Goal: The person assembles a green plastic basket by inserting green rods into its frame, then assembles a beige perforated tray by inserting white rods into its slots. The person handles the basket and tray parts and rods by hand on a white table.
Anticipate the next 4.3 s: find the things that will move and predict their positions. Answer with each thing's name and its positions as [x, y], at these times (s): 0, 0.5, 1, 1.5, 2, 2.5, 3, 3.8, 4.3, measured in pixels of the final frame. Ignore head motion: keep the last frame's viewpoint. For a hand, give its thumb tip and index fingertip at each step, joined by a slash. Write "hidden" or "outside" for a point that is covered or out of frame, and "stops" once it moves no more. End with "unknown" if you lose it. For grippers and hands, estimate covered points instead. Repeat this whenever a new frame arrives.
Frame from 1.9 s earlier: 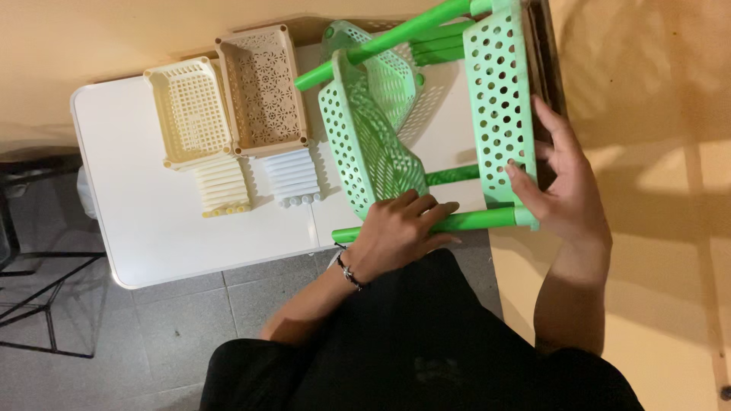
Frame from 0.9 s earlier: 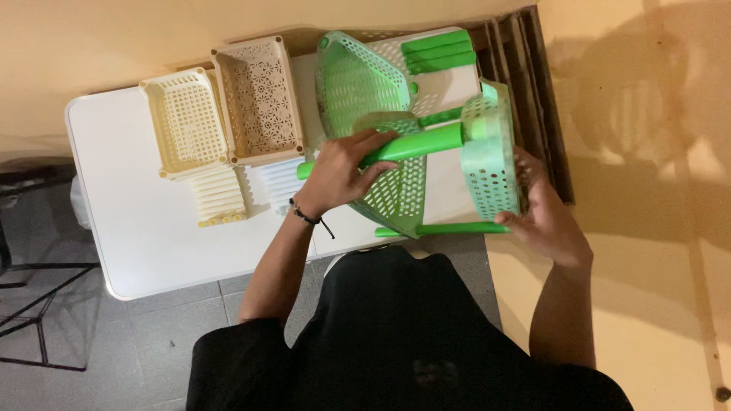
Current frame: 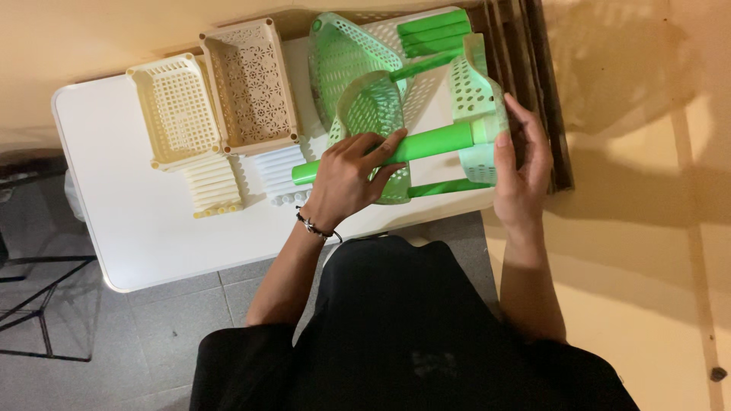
green two-tier basket rack: [420, 128] [413, 132] [414, 119] [418, 112] [422, 111] [437, 115] [458, 119] [501, 118] [494, 117]
left hand: [402, 167]/[405, 129] [406, 179]/[410, 144] [410, 185]/[415, 151] [228, 150]/[273, 97] [279, 153]/[325, 113] [336, 157]/[346, 128] [374, 160]/[357, 135] [415, 141]/[410, 139] [423, 143]/[420, 145]
right hand: [502, 133]/[507, 100] [519, 85]/[493, 83] [486, 127]/[482, 91] [509, 133]/[505, 90] [528, 135]/[516, 90] [500, 162]/[507, 106] [466, 216]/[472, 166] [476, 219]/[471, 183] [458, 198]/[458, 167]

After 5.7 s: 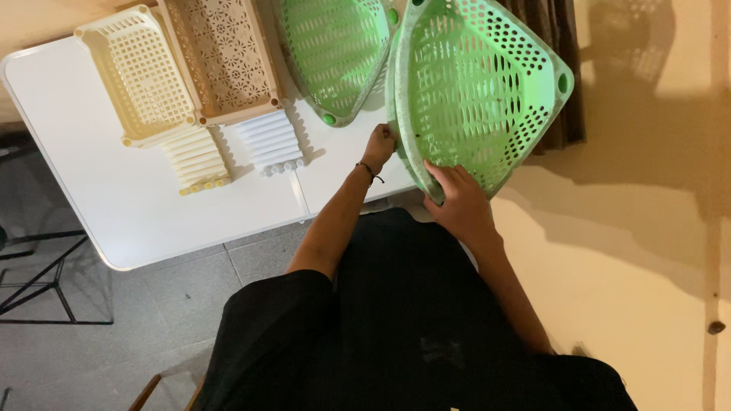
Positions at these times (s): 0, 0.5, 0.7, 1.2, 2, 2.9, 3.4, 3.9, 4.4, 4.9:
green two-tier basket rack: [477, 97] [474, 108] [474, 110] [480, 117] [399, 87] [239, 28] [213, 47] [203, 46] [223, 27] [299, 15]
green plastic rod: hidden hidden hidden hidden hidden outside outside outside outside [623, 22]
left hand: [400, 130]/[398, 125] [379, 132]/[374, 133] [381, 122]/[385, 123] [430, 112]/[415, 81] [301, 95]/[309, 74] [210, 108]/[193, 80] [201, 145]/[186, 123] [203, 145]/[182, 123] [217, 127]/[181, 108] [278, 120]/[241, 94]
right hand: [425, 195]/[426, 161] [418, 202]/[428, 164] [432, 194]/[445, 169] [489, 188]/[505, 169] [517, 109]/[521, 74] outside outside [452, 1]/outside outside [521, 48]/[509, 29]

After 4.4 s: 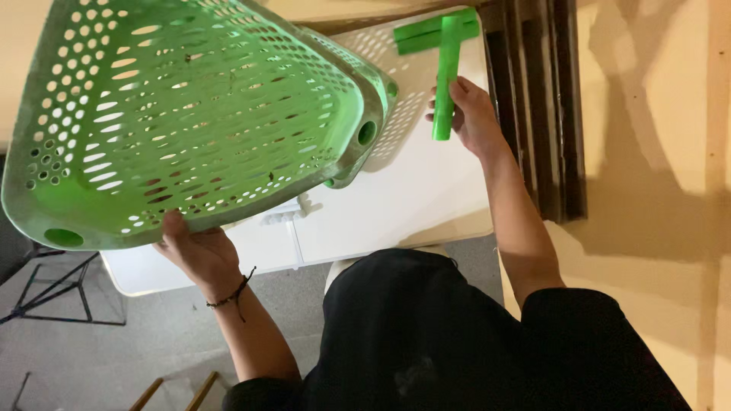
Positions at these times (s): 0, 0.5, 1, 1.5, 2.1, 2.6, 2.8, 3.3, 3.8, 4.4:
green two-tier basket rack: [194, 120] [263, 117] [337, 128] [401, 108] [396, 169] [323, 251] [304, 267] stops
green plastic rod: [447, 78] [500, 248] [503, 305] [539, 260] [522, 259] [500, 260] [445, 362] outside outside outside
left hand: [172, 214]/[144, 190] [235, 209]/[204, 180] [288, 202]/[273, 174] [260, 279]/[233, 214] [359, 286]/[261, 216] [344, 270]/[281, 224] [364, 293]/[295, 218] [371, 293]/[324, 226] [375, 297]/[336, 234] [377, 301]/[342, 236]
right hand: [449, 85]/[439, 81] [475, 174]/[471, 146] [485, 196]/[490, 183] [529, 194]/[533, 180] [522, 206]/[518, 187] [519, 210]/[549, 200] [516, 253]/[547, 213] [488, 291]/[465, 248] [488, 307]/[468, 262] [483, 311]/[471, 262]

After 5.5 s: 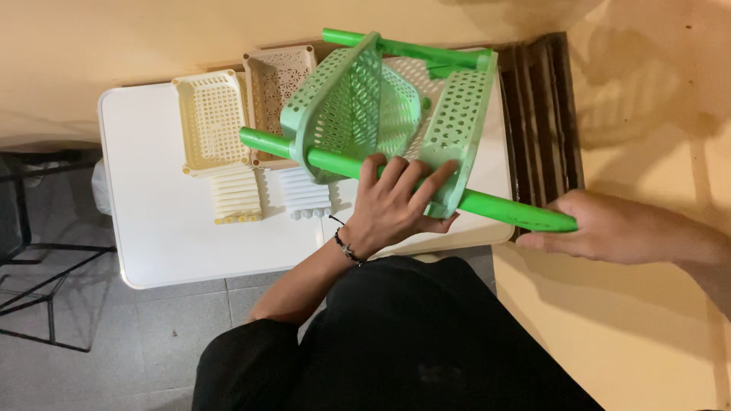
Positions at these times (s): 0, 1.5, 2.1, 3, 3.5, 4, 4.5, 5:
green two-tier basket rack: [388, 123] [328, 113] [250, 132] [256, 135] [287, 142] [339, 156] [341, 166] [335, 170]
green plastic rod: [516, 213] [462, 188] [394, 180] [397, 181] [434, 211] [470, 262] [463, 275] [450, 275]
green plastic rod: [460, 66] [460, 66] [460, 66] [446, 79] [486, 95] [501, 225] [465, 302] [452, 288]
left hand: [460, 209]/[454, 154] [391, 150]/[331, 106] [299, 184]/[250, 180] [294, 187]/[236, 188] [315, 199]/[274, 181] [392, 206]/[350, 173] [411, 218]/[370, 183] [414, 224]/[371, 180]
right hand: [521, 249]/[570, 255] [482, 218]/[473, 162] [449, 116]/[454, 86] [442, 128]/[444, 117] [482, 146]/[468, 134] [490, 206]/[484, 178] [492, 223]/[485, 184] [477, 228]/[476, 194]

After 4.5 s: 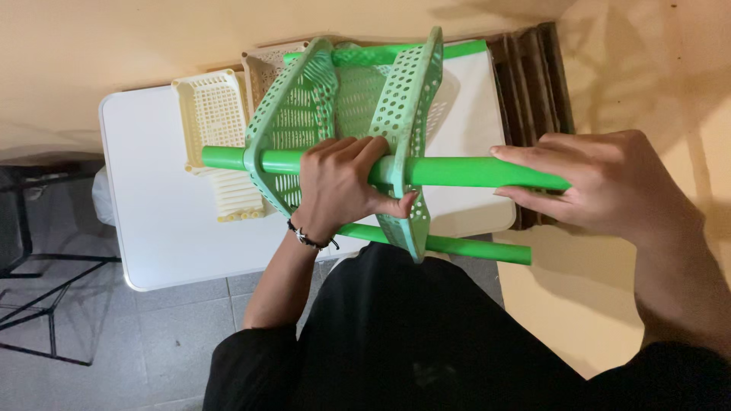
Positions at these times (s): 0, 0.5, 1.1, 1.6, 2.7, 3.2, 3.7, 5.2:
green two-tier basket rack: [348, 143] [343, 148] [341, 156] [340, 154] [349, 142] [330, 173] [279, 140] [281, 164]
green plastic rod: [480, 250] [466, 252] [456, 266] [451, 260] [479, 169] [458, 135] [393, 39] [374, 74]
green plastic rod: [489, 172] [475, 171] [466, 168] [473, 165] [483, 221] [476, 224] [436, 157] [420, 170]
green plastic rod: [461, 49] [461, 49] [461, 49] [461, 49] [461, 49] [461, 49] [461, 49] [475, 90]
left hand: [423, 193]/[379, 159] [425, 201]/[380, 158] [421, 201]/[383, 162] [429, 204]/[389, 163] [360, 140]/[344, 102] [327, 109]/[314, 98] [239, 127]/[228, 156] [239, 167]/[229, 192]
right hand: [509, 195]/[500, 153] [493, 201]/[490, 165] [475, 212]/[481, 182] [477, 210]/[485, 182] [490, 264]/[492, 243] [495, 243]/[476, 233] [474, 217]/[461, 146] [479, 109]/[482, 89]

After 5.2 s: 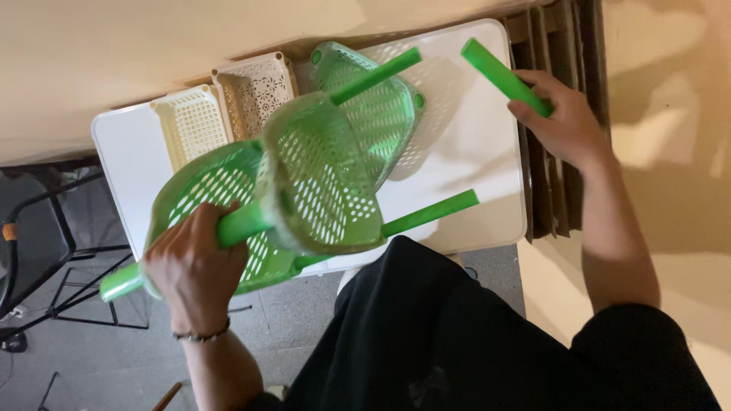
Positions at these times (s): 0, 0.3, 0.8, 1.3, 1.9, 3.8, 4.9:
green two-tier basket rack: [274, 194] [296, 191] [323, 231] [321, 225] [320, 211] [364, 195] [529, 144]
green plastic rod: [377, 75] [426, 86] [478, 166] [468, 169] [457, 151] [517, 106] hidden
green plastic rod: [431, 213] [456, 232] [472, 308] [458, 302] [452, 284] [544, 282] [697, 147]
green plastic rod: [506, 78] [488, 207] [471, 369] [484, 344] [472, 330] [577, 363] [507, 261]
left hand: [227, 206]/[220, 234] [290, 181]/[272, 198] [349, 251]/[333, 224] [361, 272]/[344, 235] [359, 267]/[344, 231] [376, 244]/[360, 204] [384, 166]/[373, 165]
right hand: [510, 107]/[516, 76] [499, 188]/[494, 159] [514, 260]/[508, 216] [531, 262]/[523, 224] [512, 262]/[498, 223] outside [569, 207]/[561, 180]

